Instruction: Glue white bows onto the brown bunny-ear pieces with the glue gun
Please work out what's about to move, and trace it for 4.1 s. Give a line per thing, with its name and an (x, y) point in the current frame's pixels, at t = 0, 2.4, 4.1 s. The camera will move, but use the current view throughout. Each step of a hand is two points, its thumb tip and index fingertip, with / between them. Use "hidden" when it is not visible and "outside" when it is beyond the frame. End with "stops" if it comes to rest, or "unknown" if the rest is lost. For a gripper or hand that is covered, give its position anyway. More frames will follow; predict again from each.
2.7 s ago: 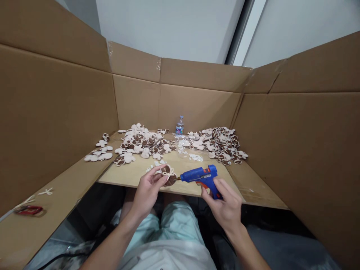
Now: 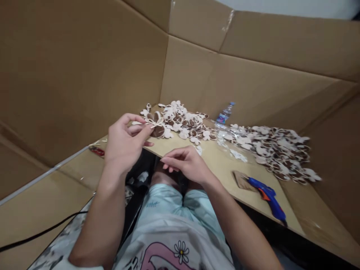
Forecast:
brown bunny-ear piece with bow: (157, 127) (199, 164) (199, 164)
left hand: (155, 126)/(145, 123) (159, 175)/(158, 175) (134, 158)/(136, 156)
right hand: (163, 161)/(162, 164) (139, 171)/(138, 168) (137, 178)/(137, 169)

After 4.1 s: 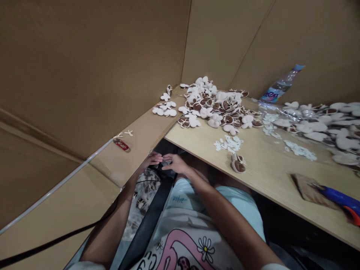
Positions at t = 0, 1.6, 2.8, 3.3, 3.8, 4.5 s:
right hand: (160, 168)/(160, 159) (167, 154)/(164, 151) (166, 163)/(163, 165) (222, 191)/(216, 182) (245, 143)/(236, 140) (235, 138)/(236, 136)

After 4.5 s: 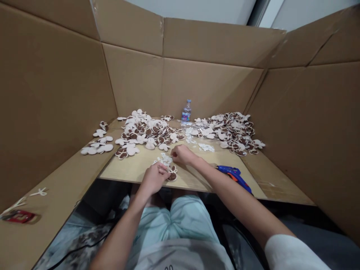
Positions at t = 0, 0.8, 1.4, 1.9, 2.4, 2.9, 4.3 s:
brown bunny-ear piece with bow: (172, 173) (166, 160) (182, 168) (186, 177) (197, 191) (207, 208) (226, 244)
small white tag: hidden (180, 157) (204, 187) (195, 190) (201, 209) (211, 225) outside
left hand: (171, 174)/(167, 171) (167, 164)/(161, 166) (185, 186)/(188, 176) (189, 195)/(192, 187) (198, 208)/(197, 206) (219, 237)/(192, 220) (231, 265)/(219, 248)
right hand: (169, 158)/(170, 155) (179, 158)/(180, 159) (208, 192)/(205, 185) (203, 195)/(199, 195) (204, 214)/(207, 190) (219, 242)/(225, 218) outside

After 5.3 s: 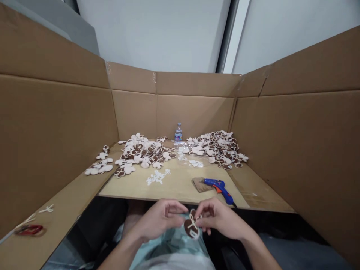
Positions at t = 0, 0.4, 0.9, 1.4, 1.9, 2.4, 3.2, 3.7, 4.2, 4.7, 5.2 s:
blue hot glue gun: (219, 186) (219, 185) (218, 181) (218, 183) (218, 184) (225, 179) (228, 171) (224, 174) (226, 173) (222, 187) (215, 175)
brown bunny-ear piece with bow: hidden hidden (141, 162) (170, 180) (188, 170) (188, 171) (188, 170) (188, 170) (186, 169) (179, 176) (170, 182)
left hand: (186, 220)/(187, 214) (151, 165)/(148, 160) (146, 161)/(144, 159) (172, 182)/(174, 179) (192, 170)/(190, 167) (193, 170)/(192, 168) (193, 170)/(192, 168) (194, 171)/(193, 170) (190, 168)/(189, 169) (179, 180)/(178, 178) (170, 190)/(169, 181)
right hand: (195, 215)/(196, 213) (221, 190)/(225, 185) (222, 190)/(220, 194) (218, 190)/(220, 193) (218, 191)/(221, 193) (224, 187)/(226, 188) (237, 179)/(226, 179) (232, 180)/(221, 182) (234, 181)/(227, 186) (231, 195)/(221, 207) (215, 189)/(213, 182)

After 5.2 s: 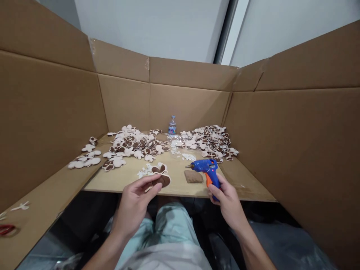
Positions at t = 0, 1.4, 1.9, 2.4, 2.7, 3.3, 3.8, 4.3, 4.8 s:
blue hot glue gun: (209, 170) (205, 179) (209, 178) (217, 170) (218, 179) (220, 183) stops
brown bunny-ear piece with bow: (161, 176) (161, 179) (161, 178) (160, 174) (161, 176) (142, 168) (136, 168) (140, 171) (154, 180)
left hand: (161, 185)/(160, 176) (161, 188)/(159, 180) (160, 186)/(158, 179) (159, 181)/(158, 175) (160, 182)/(158, 176) (140, 172)/(139, 169) (134, 171)/(134, 167) (140, 174)/(140, 169) (152, 185)/(151, 180)
right hand: (206, 183)/(205, 176) (204, 192)/(205, 183) (209, 191)/(212, 184) (216, 177)/(218, 179) (217, 182)/(220, 185) (172, 178)/(171, 173) (162, 175)/(164, 175) (169, 196)/(162, 197) (177, 191)/(177, 193)

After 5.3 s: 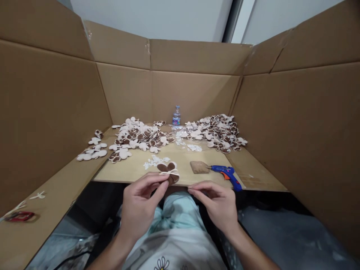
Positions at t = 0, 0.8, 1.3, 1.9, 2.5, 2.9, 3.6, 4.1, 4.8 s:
brown bunny-ear piece with bow: (169, 173) (182, 186) (184, 191) (186, 187) (184, 196) (185, 198) (188, 197) (182, 190) (183, 188)
small white tag: (188, 189) (189, 194) (191, 202) (188, 199) (184, 206) (185, 209) hidden hidden (186, 197)
left hand: (168, 183)/(170, 177) (183, 203)/(184, 193) (186, 205)/(182, 201) (187, 200)/(183, 196) (183, 203)/(177, 195) (185, 206)/(179, 198) (187, 209)/(182, 197) (182, 199)/(176, 190) (184, 195)/(180, 189)
right hand: (190, 190)/(192, 190) (197, 200)/(193, 194) (192, 205)/(200, 193) (189, 205)/(193, 191) (210, 212)/(219, 208) (197, 235)/(200, 226) (197, 237)/(198, 226) unknown

